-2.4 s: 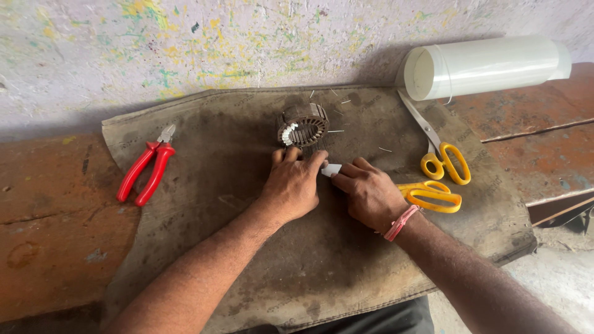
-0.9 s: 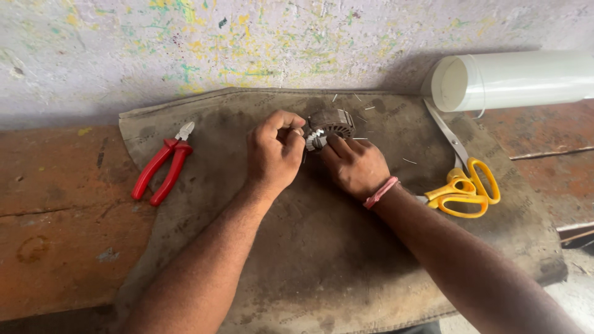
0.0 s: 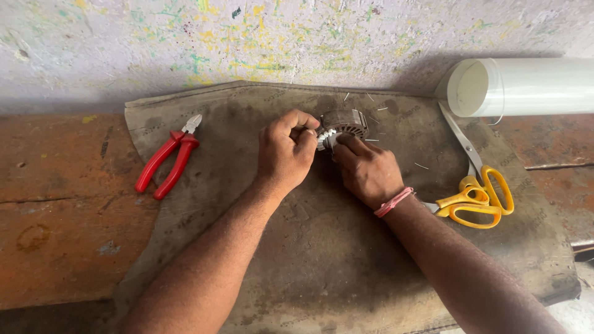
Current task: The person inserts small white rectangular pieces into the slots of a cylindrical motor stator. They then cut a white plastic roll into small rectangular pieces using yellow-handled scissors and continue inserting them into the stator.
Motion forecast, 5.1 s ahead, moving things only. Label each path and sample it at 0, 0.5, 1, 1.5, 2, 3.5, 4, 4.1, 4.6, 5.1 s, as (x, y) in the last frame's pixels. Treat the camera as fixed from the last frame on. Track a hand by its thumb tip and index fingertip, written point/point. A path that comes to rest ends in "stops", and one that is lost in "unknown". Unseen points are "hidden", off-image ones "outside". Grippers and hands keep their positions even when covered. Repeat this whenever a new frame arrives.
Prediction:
small white rectangular plastic piece: (332, 140) (335, 142) (335, 143) (328, 141) hidden (347, 154) (358, 77) (357, 80) (347, 76) (346, 76)
large yellow-handled scissors: (477, 162) (477, 162) (477, 162) (477, 162) (477, 162) (426, 159) (384, 158) (383, 159) (376, 159) (375, 158)
left hand: (307, 131)/(314, 126) (306, 130)/(313, 127) (307, 132)/(315, 128) (310, 132)/(317, 128) (343, 166)/(350, 148) (351, 155)/(348, 160) (368, 78)/(363, 88) (364, 81)/(358, 91) (354, 78)/(352, 88) (354, 78)/(353, 89)
right hand: (339, 160)/(334, 146) (347, 155)/(343, 140) (342, 160)/(339, 138) (337, 152)/(337, 147) (360, 158)/(360, 153) (446, 193)/(436, 146) (399, 209)/(379, 159) (394, 210)/(378, 160) (384, 206)/(375, 161) (380, 208)/(374, 163)

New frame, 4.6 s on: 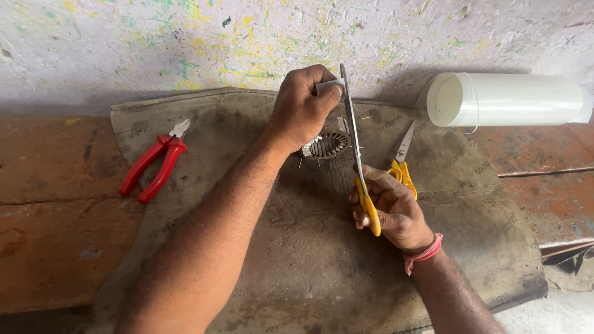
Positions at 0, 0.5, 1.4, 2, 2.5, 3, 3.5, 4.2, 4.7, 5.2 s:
small white rectangular plastic piece: (331, 87) (330, 87) (331, 89) (359, 142) (344, 204) (340, 205) (339, 200) stops
large yellow-handled scissors: (358, 167) (358, 167) (356, 168) (434, 166) (443, 158) (464, 183) stops
left hand: (338, 90)/(336, 99) (339, 90)/(337, 100) (338, 90)/(335, 101) (371, 128)/(363, 125) (338, 194)/(345, 193) (334, 192)/(337, 179) (329, 194)/(330, 187) (328, 194)/(328, 196) (325, 195)/(331, 196) (328, 209)/(329, 201)
right hand: (365, 213)/(357, 169) (362, 215)/(357, 171) (361, 214)/(359, 172) (437, 187)/(439, 181) (410, 191)/(407, 177) (346, 199)/(340, 183) (345, 199)/(345, 193) (347, 201)/(346, 197) (356, 207)/(344, 202) (385, 162)/(381, 152)

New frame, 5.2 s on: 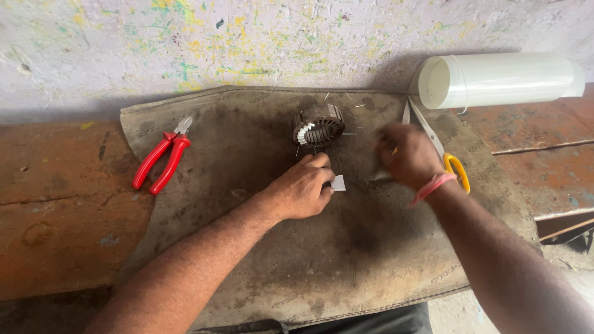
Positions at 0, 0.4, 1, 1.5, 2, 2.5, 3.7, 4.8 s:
small white rectangular plastic piece: (338, 183) (343, 181) (344, 175) (345, 176) (345, 177) (347, 178) (342, 168) (340, 174)
smaller yellow-handled scissors: (407, 115) (416, 175) (408, 162) (435, 194) (430, 198) (430, 203) (416, 183) (422, 192)
left hand: (328, 192)/(329, 184) (348, 194)/(330, 183) (344, 194)/(329, 185) (338, 191)/(331, 184) (338, 192)/(332, 183) (338, 194)/(332, 184) (325, 179)/(343, 154) (334, 176)/(340, 157)
right hand: (381, 145)/(377, 136) (392, 125)/(404, 106) (376, 158)/(374, 159) (356, 173)/(364, 170) (356, 175)/(361, 171) (356, 175)/(365, 174) (362, 182)/(346, 168) (367, 198)/(355, 187)

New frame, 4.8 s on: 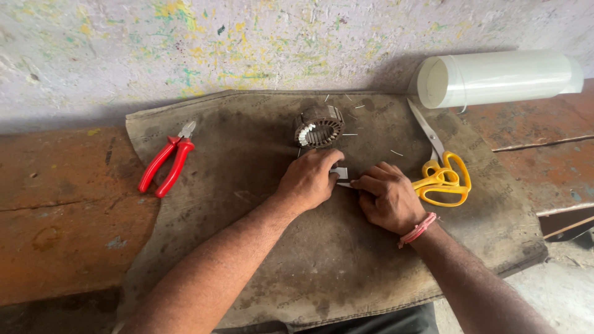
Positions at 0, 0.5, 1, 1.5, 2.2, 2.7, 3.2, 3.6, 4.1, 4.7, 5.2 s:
cylindrical metal motor stator: (318, 127) (318, 127) (318, 127) (318, 127) (318, 127) (318, 127) (325, 126) (301, 126) (300, 122) (304, 124) (311, 122)
small white rectangular plastic piece: (340, 173) (330, 162) (339, 156) (337, 162) (331, 172) (329, 168) (338, 161) (338, 156) (318, 134) (313, 139) (315, 139)
left hand: (334, 175)/(339, 156) (332, 165)/(327, 167) (330, 158)/(328, 158) (327, 162)/(328, 162) (322, 168)/(325, 169) (324, 169)/(326, 169) (333, 99)/(320, 85) (292, 98)/(300, 100) (278, 94)/(280, 104) (286, 98)/(290, 107) (297, 98)/(300, 110)
right hand: (366, 196)/(355, 184) (353, 184)/(358, 160) (343, 164)/(340, 167) (341, 162)/(338, 170) (327, 182)/(330, 163) (334, 182)/(333, 167) (337, 167)/(340, 157) (336, 161)/(340, 152) (316, 138)/(320, 131) (315, 139)/(318, 136) (316, 139)/(320, 138)

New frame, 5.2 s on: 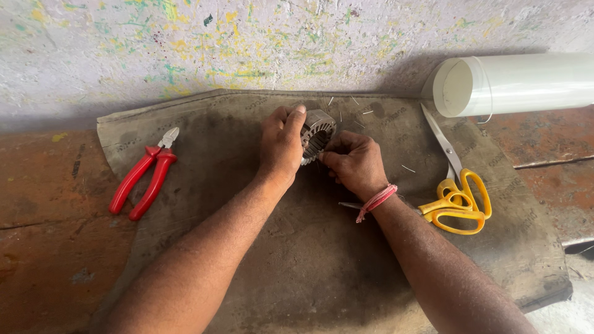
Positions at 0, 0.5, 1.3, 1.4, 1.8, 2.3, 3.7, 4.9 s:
left hand: (300, 108)/(304, 122) (309, 111)/(310, 125) (314, 112)/(313, 128) (314, 112)/(313, 128) (317, 114)/(311, 140) (319, 115)/(315, 139) (319, 115)/(312, 129) (330, 120)/(317, 127)
right hand: (321, 155)/(326, 155) (319, 165)/(322, 151) (319, 166)/(332, 156) (320, 168)/(336, 157) (327, 163)/(348, 158) (325, 160)/(342, 153) (328, 158)/(334, 148) (332, 158)/(332, 150)

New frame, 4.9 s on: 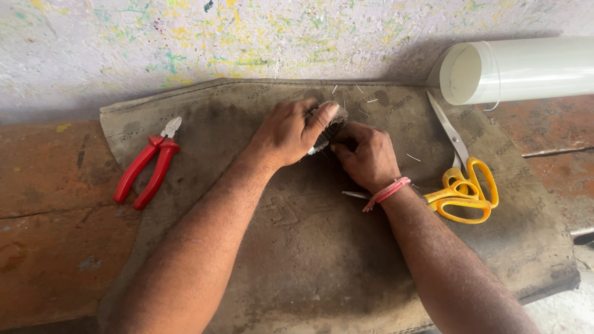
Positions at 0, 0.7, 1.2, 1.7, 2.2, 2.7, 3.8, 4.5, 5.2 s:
cylindrical metal motor stator: (329, 127) (330, 129) (329, 127) (328, 127) (329, 127) (326, 125) (323, 129) (325, 124) (311, 117)
left hand: (334, 106)/(321, 115) (334, 109)/(325, 116) (333, 108)/(315, 122) (330, 107)/(320, 119) (331, 106)/(325, 115) (316, 155)/(311, 100) (317, 110)/(314, 110) (324, 106)/(311, 120) (310, 101)/(305, 116)
right hand: (336, 146)/(336, 137) (331, 142)/(346, 135) (330, 151)/(337, 142) (335, 157)/(329, 145) (338, 167)/(327, 147) (364, 134)/(361, 127) (349, 145)/(351, 140) (391, 200)/(390, 193) (462, 68)/(461, 64)

